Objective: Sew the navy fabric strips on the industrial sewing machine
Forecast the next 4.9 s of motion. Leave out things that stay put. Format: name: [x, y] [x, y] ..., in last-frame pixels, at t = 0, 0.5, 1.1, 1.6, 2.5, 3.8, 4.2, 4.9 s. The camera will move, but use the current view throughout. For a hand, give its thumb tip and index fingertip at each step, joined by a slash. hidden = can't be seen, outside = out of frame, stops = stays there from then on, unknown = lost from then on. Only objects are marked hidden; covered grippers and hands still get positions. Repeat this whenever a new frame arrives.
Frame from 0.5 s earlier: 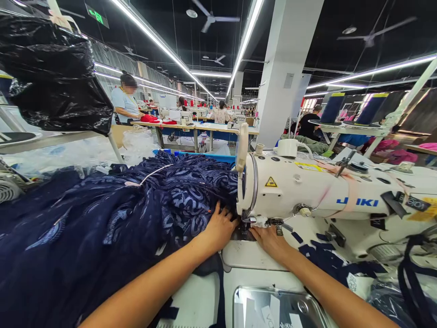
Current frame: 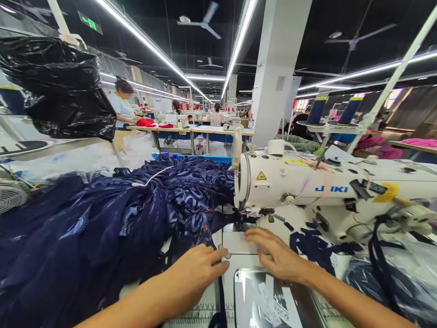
navy fabric strip: [222, 296] [221, 296] [233, 302] [246, 308] [255, 312] [243, 233] [242, 231] [243, 228]
small navy fabric tab: hidden [288, 224] [268, 231] [266, 220] [268, 220] [245, 222] hidden hidden
left hand: [200, 270]/[225, 266] [211, 276]/[213, 275] [226, 300]/[226, 306] [241, 307]/[236, 317] [245, 314]/[242, 313] [235, 259]/[244, 250] [233, 255]/[242, 251] [237, 248]/[246, 243]
right hand: [263, 254]/[245, 243] [292, 227]/[290, 229] [271, 232]/[269, 237] [271, 233]/[266, 237] [268, 229]/[267, 233] [247, 229]/[247, 235] [249, 230]/[247, 235] [256, 230]/[243, 229]

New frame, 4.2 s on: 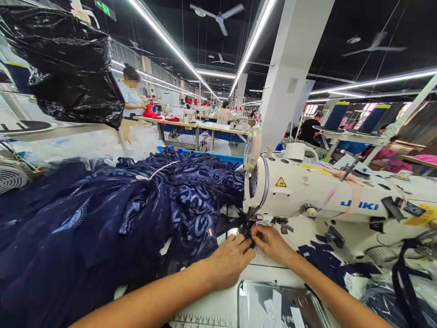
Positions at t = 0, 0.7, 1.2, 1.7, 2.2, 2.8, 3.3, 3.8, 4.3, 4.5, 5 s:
navy fabric strip: [249, 237] [250, 234] [250, 233] [251, 228] [247, 227] [248, 227] [247, 225] [247, 226] [247, 229] stops
left hand: [237, 263]/[248, 259] [242, 256]/[252, 251] [242, 252]/[253, 246] [244, 247]/[253, 240] [235, 239]/[247, 239] [238, 246]/[251, 238] [234, 243]/[248, 238] [234, 243]/[247, 238] [233, 231]/[246, 231] [239, 229]/[239, 230] [234, 228]/[241, 223]
right hand: [255, 236]/[253, 242] [263, 238]/[249, 235] [265, 237]/[250, 231] [264, 234]/[251, 227] [257, 239]/[249, 234] [261, 239]/[251, 235] [256, 242]/[249, 238] [255, 241]/[248, 235] [253, 226]/[246, 225] [246, 222]/[243, 217] [257, 228]/[248, 227]

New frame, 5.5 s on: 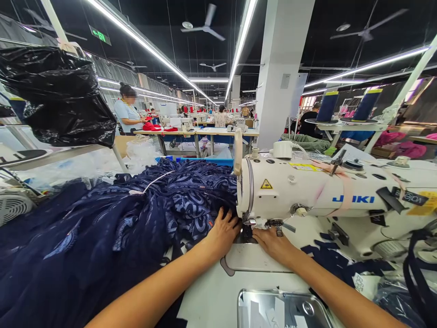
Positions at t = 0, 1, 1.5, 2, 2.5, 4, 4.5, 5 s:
tied bundle of navy fabric pieces: [135, 227] [135, 227] [135, 227] [131, 232] [140, 247] [139, 232] stops
navy fabric strip: [246, 234] [248, 236] [233, 234] hidden hidden hidden hidden hidden
navy fabric strip: hidden hidden [171, 304] [191, 310] [238, 284] [258, 275] [253, 241] [250, 249]
left hand: [233, 233]/[241, 226] [238, 251]/[239, 241] [162, 268]/[173, 263] [182, 288]/[184, 302] [237, 286]/[238, 296] [247, 278]/[253, 287] [244, 251]/[250, 259] [243, 275]/[253, 269]
right hand: [256, 232]/[252, 238] [258, 237]/[253, 234] [242, 260]/[237, 264] [204, 240]/[206, 225] [198, 208]/[200, 194] [269, 247]/[262, 244] [267, 244]/[265, 250] [263, 239]/[261, 243]

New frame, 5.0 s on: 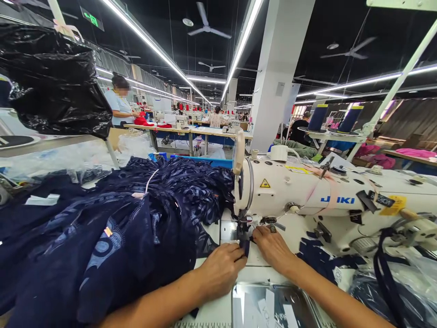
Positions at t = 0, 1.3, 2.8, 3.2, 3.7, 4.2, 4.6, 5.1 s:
navy fabric strip: [244, 245] [243, 238] [238, 233] stops
left hand: [237, 270]/[246, 264] [240, 258]/[245, 254] [227, 240]/[236, 240] [229, 245]/[240, 241] [230, 249]/[240, 240] [227, 244]/[240, 235] [228, 237]/[239, 231] [227, 236]/[233, 223]
right hand: [256, 236]/[254, 240] [255, 240]/[243, 237] [248, 243]/[241, 242] [250, 243]/[241, 242] [249, 243]/[242, 242] [249, 244]/[241, 237] [244, 218]/[243, 217] [251, 231]/[248, 234]

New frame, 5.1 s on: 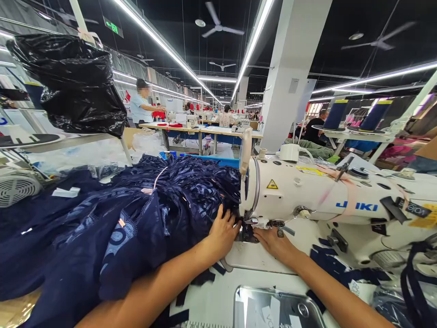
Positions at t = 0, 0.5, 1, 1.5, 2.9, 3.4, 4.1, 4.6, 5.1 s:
tied bundle of navy fabric pieces: [143, 223] [143, 223] [143, 223] [141, 220] [151, 224] [161, 211] [153, 216] [137, 237] [137, 237]
navy fabric strip: hidden hidden hidden hidden [223, 305] [231, 291] [217, 298] [217, 308] [217, 308]
left hand: [232, 236]/[239, 224] [232, 233]/[239, 224] [235, 228]/[241, 223] [187, 214]/[196, 208] [207, 285]/[214, 292] [214, 264]/[210, 276] [202, 274]/[215, 282] [225, 266]/[225, 252] [208, 251]/[210, 244]
right hand: [257, 233]/[254, 236] [253, 233]/[252, 235] [254, 232]/[252, 234] [254, 233]/[252, 235] [209, 202]/[210, 198] [293, 258]/[289, 262] [289, 260]/[281, 241] [322, 308]/[308, 288] [284, 265]/[280, 260]

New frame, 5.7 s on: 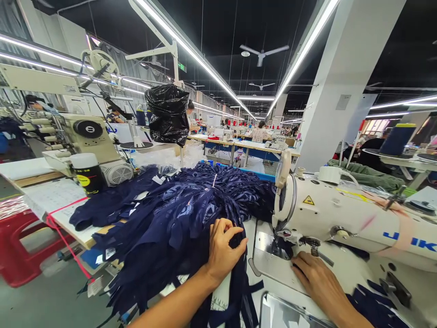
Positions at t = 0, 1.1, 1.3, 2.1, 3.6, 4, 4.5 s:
navy fabric strip: [246, 292] [246, 292] [246, 292] [246, 292] [299, 265] [286, 247] [280, 255]
left hand: [241, 237]/[242, 232] [241, 235]/[242, 231] [241, 235]/[242, 232] [241, 234]/[243, 233] [305, 255]/[282, 258] [278, 253]/[278, 265] [269, 270]/[280, 275]
right hand: [294, 264]/[291, 263] [304, 272]/[293, 274] [301, 270]/[294, 275] [298, 264]/[294, 271] [297, 261]/[295, 262] [295, 259]/[295, 258] [303, 263]/[297, 266]

